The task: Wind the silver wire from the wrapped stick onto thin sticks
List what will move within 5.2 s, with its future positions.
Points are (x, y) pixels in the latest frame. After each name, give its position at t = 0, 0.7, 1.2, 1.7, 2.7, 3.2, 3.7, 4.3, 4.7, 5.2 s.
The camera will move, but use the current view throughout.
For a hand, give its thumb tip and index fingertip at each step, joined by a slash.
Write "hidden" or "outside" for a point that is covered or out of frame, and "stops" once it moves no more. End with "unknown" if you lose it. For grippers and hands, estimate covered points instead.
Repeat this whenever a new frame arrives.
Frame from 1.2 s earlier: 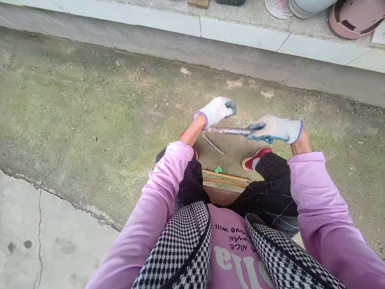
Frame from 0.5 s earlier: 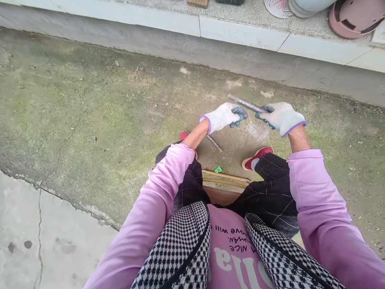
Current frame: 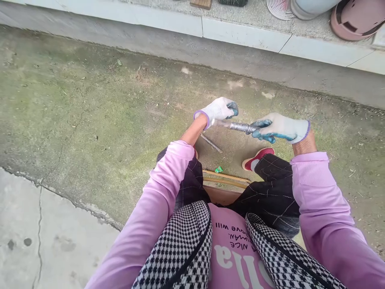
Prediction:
wire-wrapped wooden stick: (239, 127) (257, 84) (235, 132) (249, 100) (249, 106) (249, 110) (248, 119) (251, 96) (247, 113) (250, 112)
left hand: (230, 116)/(235, 118) (240, 120)/(246, 118) (232, 118)/(236, 120) (240, 119)/(245, 115) (236, 120)/(242, 120) (233, 117)/(237, 119) (234, 118)/(238, 121) (242, 119)/(245, 118) (234, 117)/(239, 119) (235, 120)/(242, 121)
right hand: (249, 138)/(251, 135) (254, 105)/(259, 106) (246, 140)/(251, 139) (253, 114)/(256, 116) (256, 118)/(260, 119) (252, 129)/(255, 124) (256, 126)/(258, 128) (256, 112)/(259, 113) (253, 132)/(255, 127) (256, 122)/(259, 123)

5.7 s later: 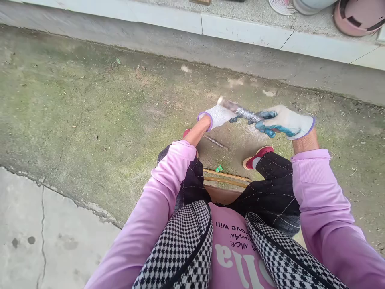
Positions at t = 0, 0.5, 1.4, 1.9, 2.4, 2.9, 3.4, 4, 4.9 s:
wire-wrapped wooden stick: (243, 112) (248, 121) (235, 132) (251, 95) (235, 133) (251, 104) (257, 95) (250, 110) (242, 126)
right hand: (249, 129)/(252, 125) (254, 128)/(257, 129) (246, 142)/(249, 139) (255, 112)/(259, 112) (245, 143)/(250, 139) (259, 117)/(260, 118) (256, 123)/(258, 119) (258, 119)/(259, 120) (253, 132)/(257, 132)

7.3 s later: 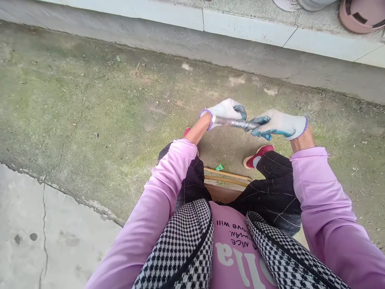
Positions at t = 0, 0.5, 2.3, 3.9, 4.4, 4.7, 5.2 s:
wire-wrapped wooden stick: (239, 124) (248, 122) (231, 132) hidden (258, 77) (230, 137) (252, 96)
right hand: (247, 137)/(250, 132) (257, 128)/(260, 127) (247, 139)/(247, 138) unknown

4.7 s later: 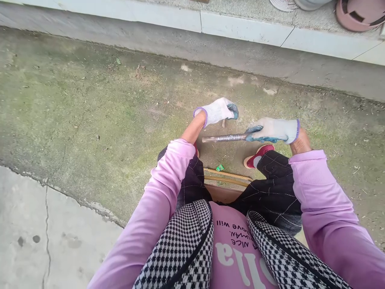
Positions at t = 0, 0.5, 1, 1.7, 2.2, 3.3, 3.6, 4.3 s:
wire-wrapped wooden stick: (230, 137) (250, 96) (258, 67) (302, 86) (331, 115) (225, 171) (229, 159) (237, 139)
right hand: (243, 142)/(249, 142) (256, 108)/(265, 112) (258, 90)/(256, 95) (288, 116)/(289, 127) (305, 152)/(292, 144) (234, 180)/(241, 173) unknown

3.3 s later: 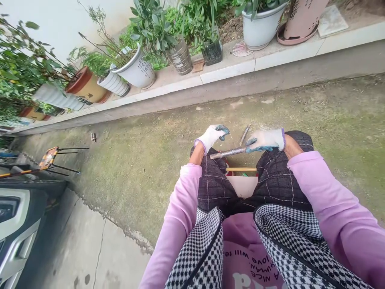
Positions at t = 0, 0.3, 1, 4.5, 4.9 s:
wire-wrapped wooden stick: (232, 152) (236, 145) (243, 133) hidden (248, 137)
left hand: (226, 135)/(227, 133) (229, 136)/(231, 135) (233, 137)/(234, 137) (232, 144)/(236, 145) (238, 145)/(242, 146)

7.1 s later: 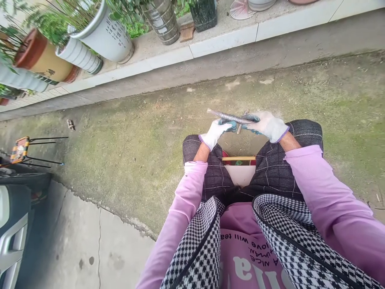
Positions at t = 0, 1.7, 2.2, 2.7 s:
wire-wrapped wooden stick: (230, 118) (242, 112) hidden hidden
left hand: (237, 124)/(231, 124) (237, 133)/(241, 131) (232, 129)/(230, 130) (234, 133)/(234, 133)
right hand: (241, 128)/(239, 124) (242, 123)/(252, 125) unknown

